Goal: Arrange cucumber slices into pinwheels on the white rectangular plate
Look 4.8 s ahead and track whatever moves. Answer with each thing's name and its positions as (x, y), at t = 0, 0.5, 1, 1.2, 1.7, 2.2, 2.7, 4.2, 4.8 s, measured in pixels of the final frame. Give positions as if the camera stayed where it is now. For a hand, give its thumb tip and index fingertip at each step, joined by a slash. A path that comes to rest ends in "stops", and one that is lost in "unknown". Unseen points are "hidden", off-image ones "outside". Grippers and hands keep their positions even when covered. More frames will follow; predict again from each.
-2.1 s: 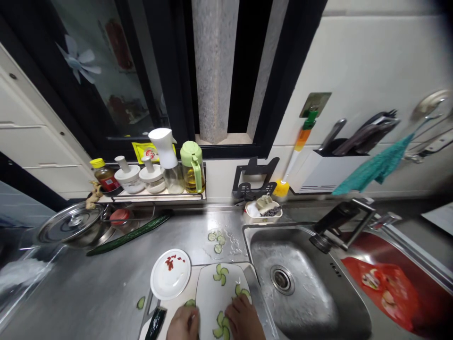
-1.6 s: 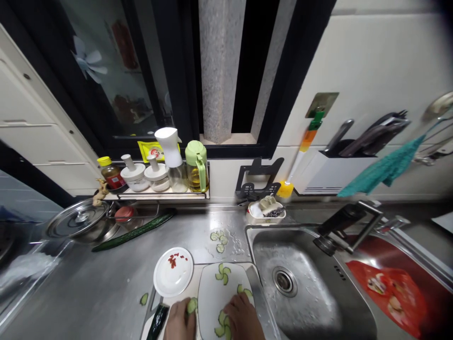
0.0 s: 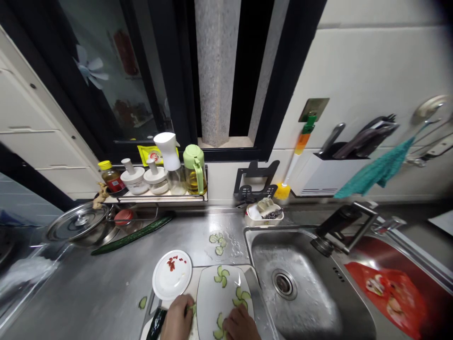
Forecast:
half-moon cucumber slice: hidden hidden (199, 317) (202, 316) (206, 316) (206, 307) (203, 302) stops
left hand: (187, 309)/(192, 309) (186, 311)/(187, 315) (197, 307)/(196, 316) (196, 294)/(201, 314) (207, 304)/(208, 301) (201, 300)/(200, 302) (197, 296)/(199, 295) (185, 303)/(187, 302) (183, 312)/(186, 309)
right hand: (226, 330)/(225, 329) (223, 329)/(214, 321) (208, 314)/(203, 313) (210, 315)/(205, 314) (220, 313)/(217, 315) (221, 301)/(217, 302) (217, 291)/(212, 294) (219, 292)/(216, 298) (223, 319)/(219, 318)

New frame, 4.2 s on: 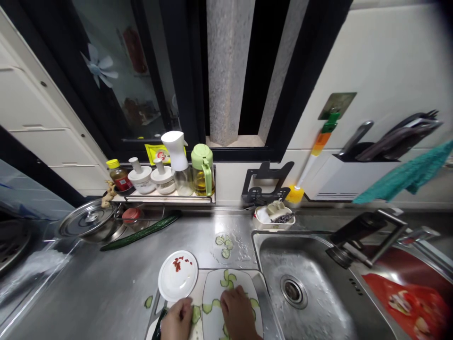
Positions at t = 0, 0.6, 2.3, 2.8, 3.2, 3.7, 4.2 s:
half-moon cucumber slice: hidden hidden (199, 320) (203, 313) (207, 307) hidden hidden
left hand: (190, 306)/(192, 305) (188, 315)/(191, 311) unknown
right hand: (225, 298)/(222, 304) (230, 326)/(225, 325) (200, 338)/(203, 336) unknown

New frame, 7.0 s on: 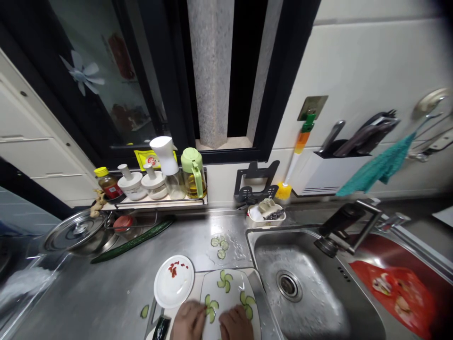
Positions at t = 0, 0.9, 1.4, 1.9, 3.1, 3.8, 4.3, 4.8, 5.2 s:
left hand: (202, 309)/(206, 308) (207, 312)/(209, 308) (207, 311)/(210, 306) (206, 311)/(210, 304) (170, 269)/(171, 275) (170, 275)/(173, 280) (219, 280)/(222, 285) (221, 281)/(224, 286) (220, 281)/(225, 285)

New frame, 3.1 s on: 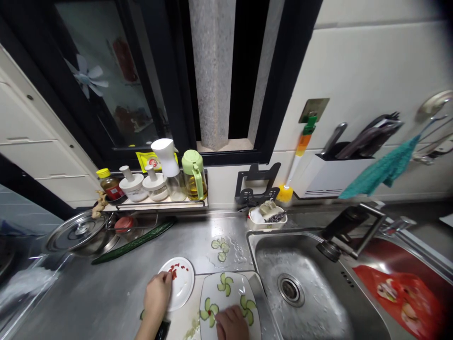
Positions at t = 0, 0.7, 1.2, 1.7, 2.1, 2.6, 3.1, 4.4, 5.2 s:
small red chili piece: hidden hidden hidden hidden hidden hidden hidden (198, 281) (246, 310)
left hand: (170, 271)/(171, 277) (170, 277)/(173, 282) (219, 283)/(222, 289) (222, 285)/(224, 290) (221, 284)/(226, 288) (219, 286)/(224, 286) (177, 275)/(179, 273) (194, 285)/(196, 284) (243, 311)/(245, 322)
right hand: (223, 325)/(217, 322) (225, 323)/(219, 321) (236, 305)/(229, 303) (235, 297)/(226, 288) (235, 295)/(225, 287) (233, 295)/(224, 287) (232, 305)/(225, 300) unknown

